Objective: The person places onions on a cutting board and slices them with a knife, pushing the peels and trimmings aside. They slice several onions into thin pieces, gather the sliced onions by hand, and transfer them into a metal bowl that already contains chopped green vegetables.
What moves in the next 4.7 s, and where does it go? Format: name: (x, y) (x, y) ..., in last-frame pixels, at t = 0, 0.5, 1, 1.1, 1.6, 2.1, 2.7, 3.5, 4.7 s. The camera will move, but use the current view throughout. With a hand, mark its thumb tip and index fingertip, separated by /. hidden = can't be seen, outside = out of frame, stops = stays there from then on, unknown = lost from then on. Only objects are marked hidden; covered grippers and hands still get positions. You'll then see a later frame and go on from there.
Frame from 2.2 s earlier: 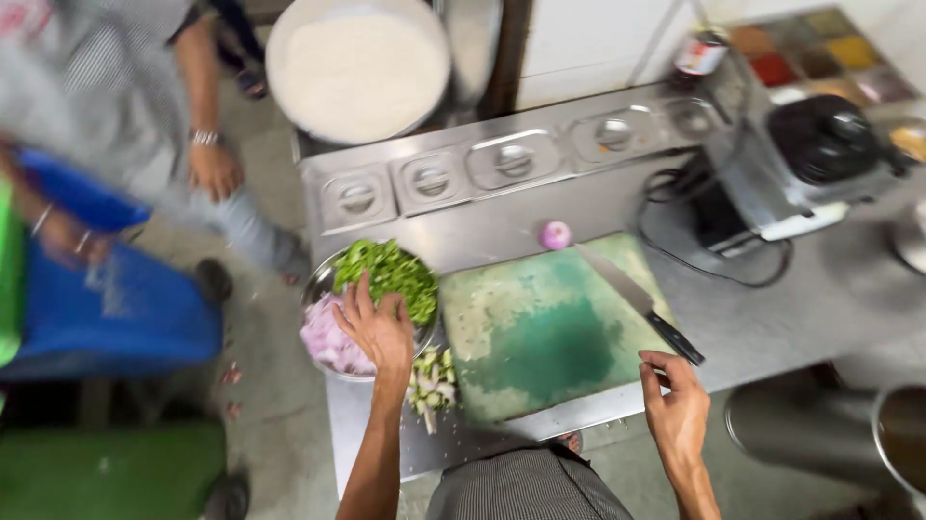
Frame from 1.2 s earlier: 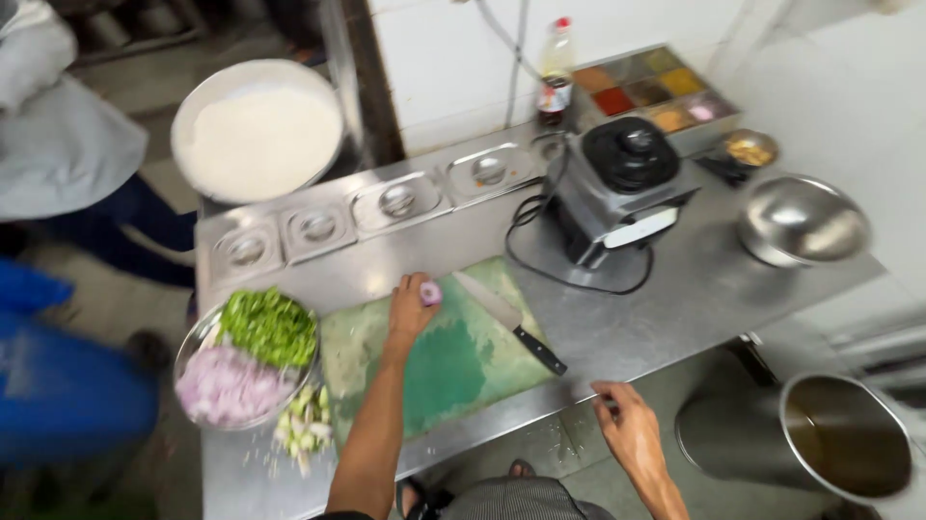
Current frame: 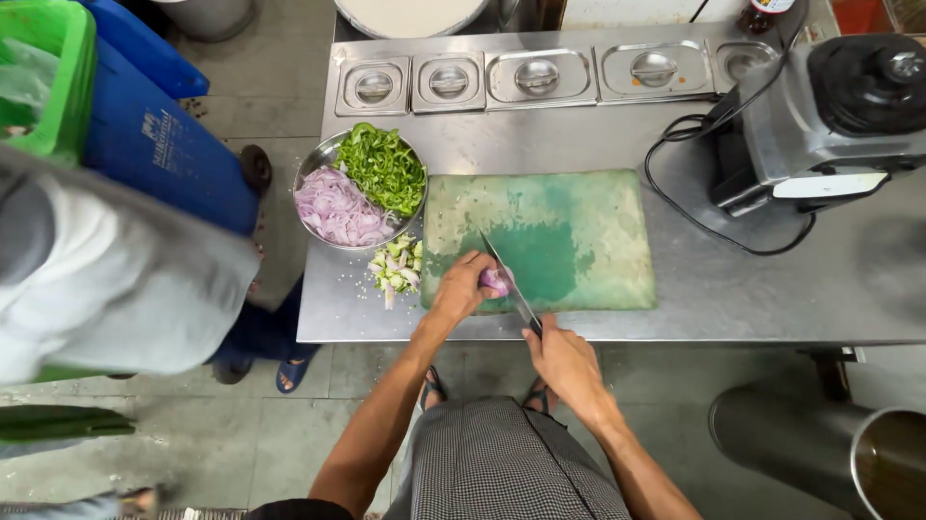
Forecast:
peeled red onion (whole, then half): (495, 282) (491, 278) (493, 275) (494, 275) (454, 287) (461, 290) (442, 298) stops
black-handled chef's knife: (515, 293) (509, 287) (498, 273) (497, 271) (493, 286) (492, 285) (489, 290) (467, 305) (518, 286)
left hand: (497, 295)/(492, 270) (496, 294)/(490, 268) (497, 293)/(492, 269) (498, 299)/(491, 268) (458, 305)/(453, 272) (460, 304)/(461, 271) (448, 312)/(442, 288) (442, 310)/(448, 277) (415, 260)/(417, 245)
right hand: (528, 331)/(543, 337) (523, 325)/(543, 331) (507, 319)/(522, 321) (504, 319)/(519, 321) (502, 321)/(518, 327) (499, 322)/(512, 332) (499, 329)/(515, 333) (474, 338)/(487, 355) (520, 318)/(525, 333)

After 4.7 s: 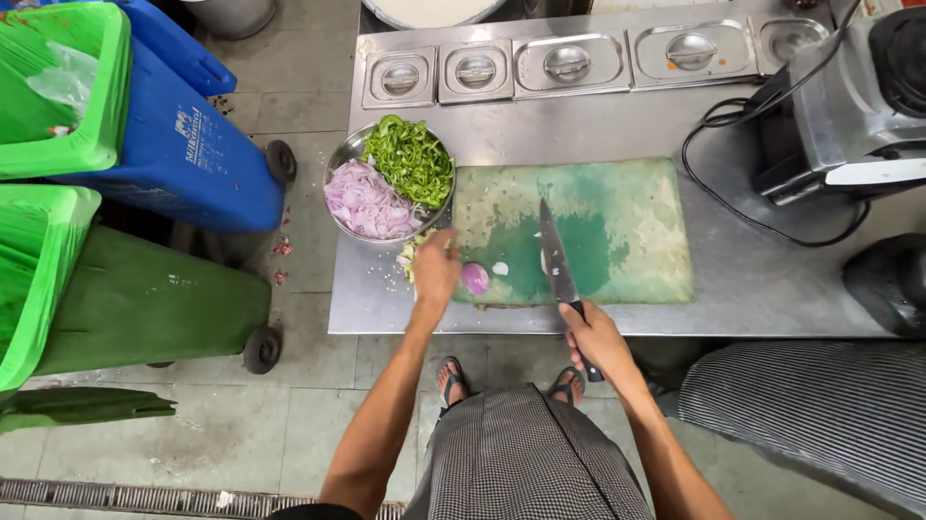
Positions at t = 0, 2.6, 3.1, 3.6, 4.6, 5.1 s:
peeled red onion (whole, then half): (475, 279) (475, 279) (475, 279) (475, 279) (496, 271) (504, 255)
black-handled chef's knife: (560, 274) hidden hidden (601, 238) (608, 295) (592, 293)

